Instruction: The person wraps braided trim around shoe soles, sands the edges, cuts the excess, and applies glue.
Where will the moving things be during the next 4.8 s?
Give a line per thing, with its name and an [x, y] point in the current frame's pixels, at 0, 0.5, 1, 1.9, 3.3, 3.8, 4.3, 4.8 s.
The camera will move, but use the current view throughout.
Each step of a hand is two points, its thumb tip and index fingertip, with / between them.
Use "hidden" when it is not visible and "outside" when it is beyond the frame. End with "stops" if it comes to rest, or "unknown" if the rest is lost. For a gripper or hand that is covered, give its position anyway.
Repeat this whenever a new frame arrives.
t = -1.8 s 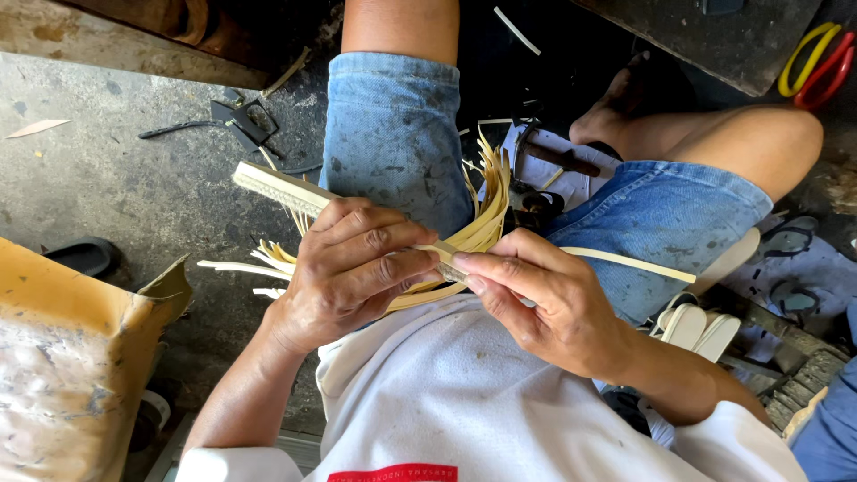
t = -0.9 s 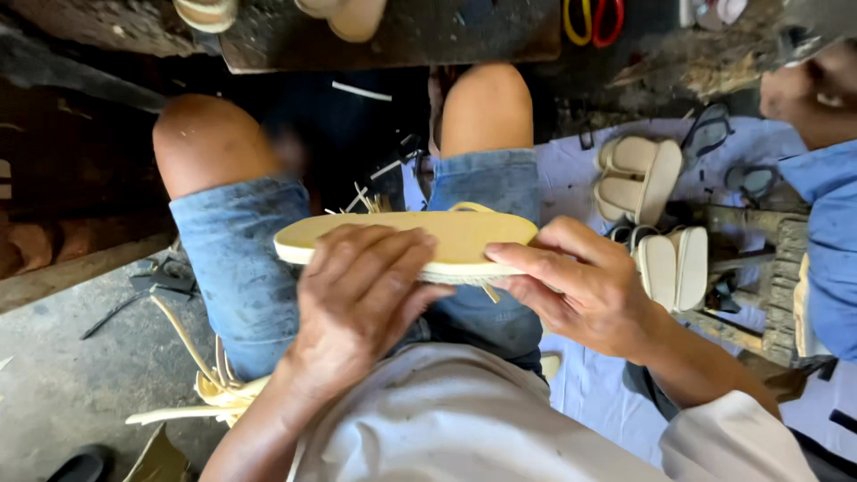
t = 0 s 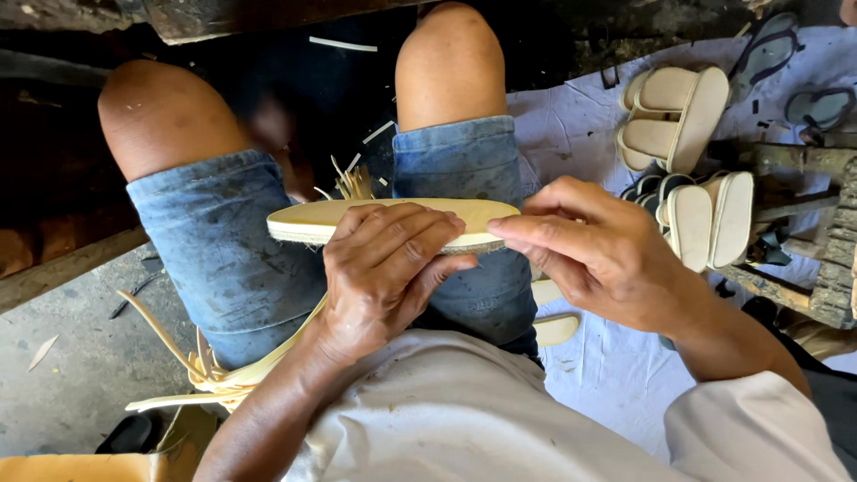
cream shoe sole with braided edge: [395, 222] [400, 218] [403, 217] [410, 226] [468, 232] [273, 176] [71, 399] [113, 365]
cream trim strip: [475, 240] [473, 237] [470, 234] [534, 228] [522, 248] [568, 255] [253, 296] [162, 353]
left hand: [474, 259]/[459, 227] [471, 258]/[457, 225] [473, 255]/[458, 223] [346, 251]/[332, 226] unknown
right hand: [530, 234]/[496, 219] [520, 240]/[491, 228] [522, 227]/[487, 222] [517, 247]/[492, 239] [541, 262]/[549, 229] [450, 248]/[468, 226] [181, 355]/[158, 336] [181, 349]/[155, 339]

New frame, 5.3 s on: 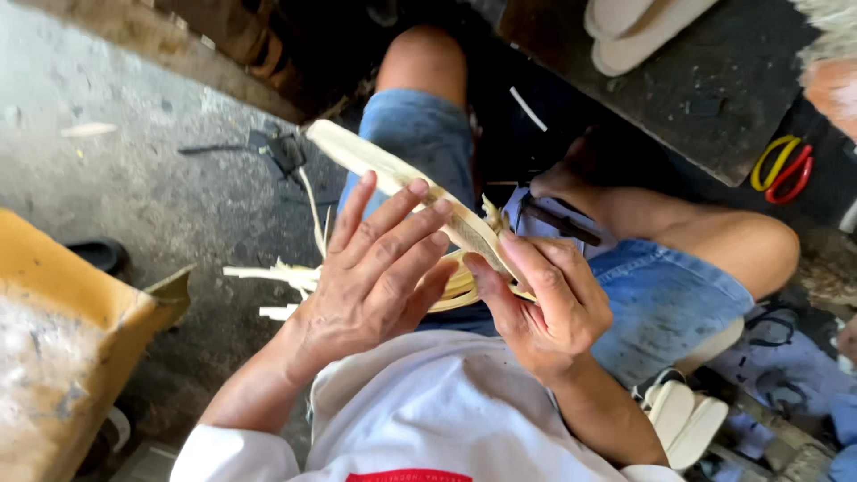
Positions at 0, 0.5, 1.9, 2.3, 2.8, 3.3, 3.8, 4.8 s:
cream shoe sole with braided edge: [418, 201] [451, 198] [491, 189] [507, 178] [491, 195] [491, 188] [496, 193] [483, 219]
cream trim strip: [482, 234] [510, 258] [599, 319] [559, 232] [597, 273] [573, 253] [556, 243] [536, 223]
left hand: [454, 265]/[447, 243] [491, 281]/[472, 266] [532, 278]/[515, 257] [549, 254]/[548, 218] [532, 253]/[522, 211] [534, 258]/[506, 197] [533, 279]/[508, 211] [479, 300]/[497, 223]
right hand: [473, 260]/[503, 239] [516, 307]/[550, 266] [565, 287]/[561, 250] [580, 266]/[573, 227] [519, 261]/[535, 208] [523, 255]/[539, 208] [528, 272]/[542, 223] [545, 210]/[545, 179]

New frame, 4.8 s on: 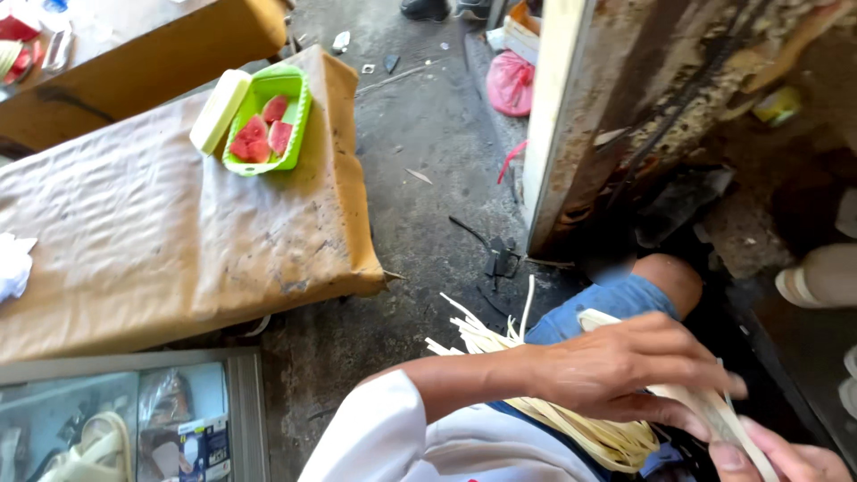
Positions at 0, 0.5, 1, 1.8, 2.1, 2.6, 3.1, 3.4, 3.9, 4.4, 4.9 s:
cream shoe sole with braided edge: [690, 395] [720, 422] [721, 422] [719, 411] [794, 468] outside [781, 474] [771, 473] outside [769, 418] [768, 428]
cream trim strip: [737, 431] [739, 455] [734, 455] [742, 451] outside outside outside outside outside outside outside
left hand: [685, 422]/[735, 387] [721, 454]/[745, 434] [715, 455]/[739, 432] [709, 477]/[737, 419] outside/[803, 471] outside outside outside outside [748, 452]/[799, 393] [750, 461]/[797, 406]
right hand: [732, 443]/[747, 421] outside/[752, 469] outside/[746, 459] [721, 475]/[763, 466] outside outside outside outside outside outside outside

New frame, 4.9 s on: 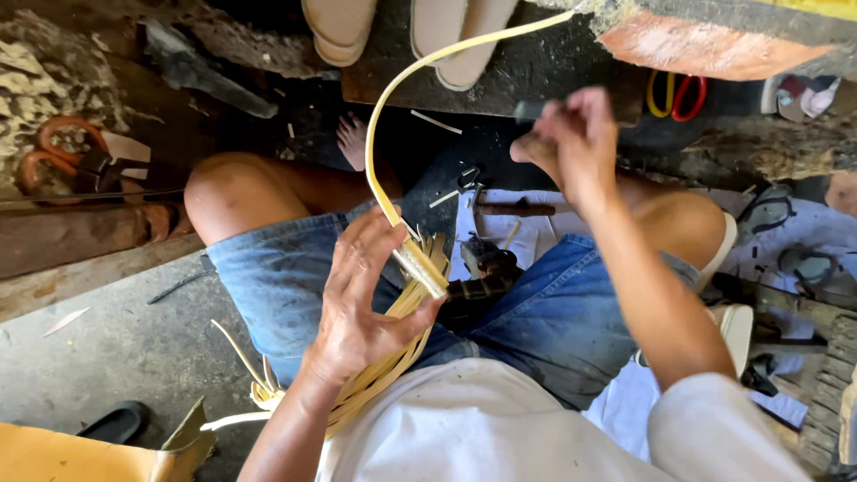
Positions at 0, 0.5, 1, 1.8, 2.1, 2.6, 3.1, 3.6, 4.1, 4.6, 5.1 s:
cream shoe sole with braided edge: [418, 265] [441, 266] [433, 245] [415, 249] [426, 250] [358, 310] [371, 344] [368, 357] [368, 362] [357, 360] [277, 371]
cream trim strip: [402, 75] [396, 98] [405, 61] [318, 121] [375, 171] [445, 201] [527, 421] [570, 481] outside [547, 479] outside
small flat dark grey tool: [536, 111] [490, 241] [522, 243] [534, 106] [540, 98] stops
left hand: [442, 294]/[405, 232] [453, 292]/[436, 245] [459, 268]/[407, 180] [419, 268]/[339, 189] [466, 291]/[422, 248] [440, 341]/[427, 357] [407, 380]/[401, 341] [419, 408]/[406, 365] [402, 419]/[394, 369] [375, 415]/[365, 370] [259, 436]/[303, 387]
right hand: [555, 112]/[567, 109] [490, 246]/[508, 226] [524, 263]/[567, 232] [541, 112]/[554, 82] [538, 150]/[514, 159] [565, 266]/[459, 326] [475, 379]/[446, 343] [457, 387]/[429, 361] [447, 389]/[413, 373] [428, 386]/[396, 370] [340, 392]/[313, 372]

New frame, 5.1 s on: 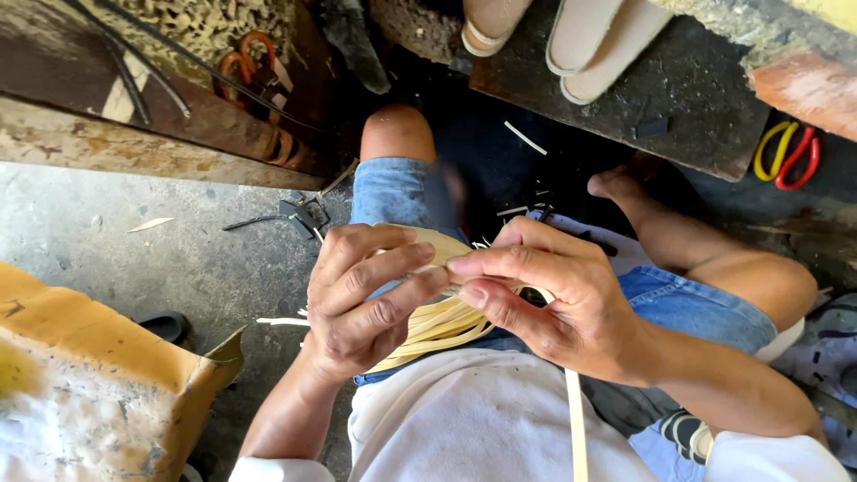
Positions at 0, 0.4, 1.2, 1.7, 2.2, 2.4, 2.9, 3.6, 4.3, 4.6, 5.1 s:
cream shoe sole with braided edge: [428, 254] [394, 258] [608, 271] [627, 247] [636, 268] [626, 291] [619, 298] [671, 352] [588, 311] [578, 322] [443, 270]
cream trim strip: [574, 395] [538, 405] [728, 454] [725, 428] [726, 429] [721, 443] [708, 451] [714, 460] [666, 432] [669, 374] [278, 135]
small flat dark grey tool: [651, 129] [651, 129] [651, 129] [651, 129] [651, 129] [651, 129] [651, 129] [651, 129] [651, 129] [651, 129] [754, 65]
left hand: [407, 299]/[444, 276] [453, 301]/[386, 279] [618, 334]/[605, 262] [631, 300]/[630, 256] [638, 313]/[641, 250] [632, 323]/[628, 278] [626, 337]/[626, 287] [652, 339]/[664, 323] [566, 298]/[568, 282] [550, 290]/[537, 279] [353, 198]/[374, 206]
right hand: [473, 291]/[454, 266] [427, 298]/[415, 263] [657, 323]/[627, 278] [661, 304]/[652, 267] [671, 310]/[658, 267] [665, 318]/[646, 280] [649, 330]/[644, 296] [685, 357]/[691, 322] [617, 350]/[609, 302] [637, 205]/[600, 209] [644, 143]/[647, 141]

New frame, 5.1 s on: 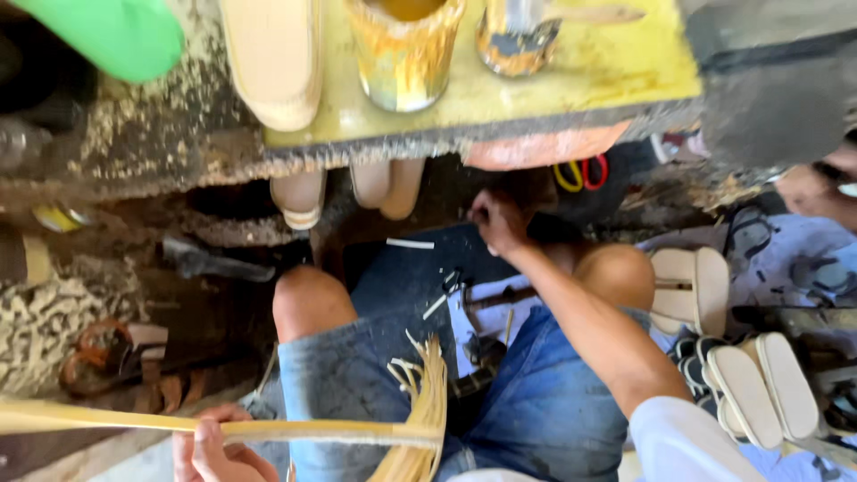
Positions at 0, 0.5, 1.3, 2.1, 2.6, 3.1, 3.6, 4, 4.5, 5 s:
cream shoe sole with braided edge: [328, 434] [314, 427] [360, 434] [358, 434] [368, 437] [391, 392] [326, 468] outside outside outside
cream trim strip: [100, 419] [175, 361] [264, 322] [272, 329] [262, 313] [303, 295] [493, 458] outside [251, 456] [253, 446]
small flat dark grey tool: [466, 156] [454, 18] [451, 226] [397, 436] [469, 198] [462, 176] stops
left hand: [204, 425]/[233, 416] [228, 399]/[271, 394] [278, 347]/[318, 352] [282, 352]/[326, 358] [281, 367]/[316, 345] [375, 364]/[372, 337] [342, 464]/[313, 429] outside/[251, 476] [219, 477]/[232, 444] [221, 473]/[233, 441]
right hand: [475, 212]/[475, 211] [451, 29]/[456, 14] [464, 207]/[463, 192] [401, 441]/[392, 412] [473, 193]/[481, 177] [438, 263]/[424, 265] [398, 429]/[374, 403] outside/[286, 453] [270, 464]/[254, 441] [270, 454]/[248, 431]

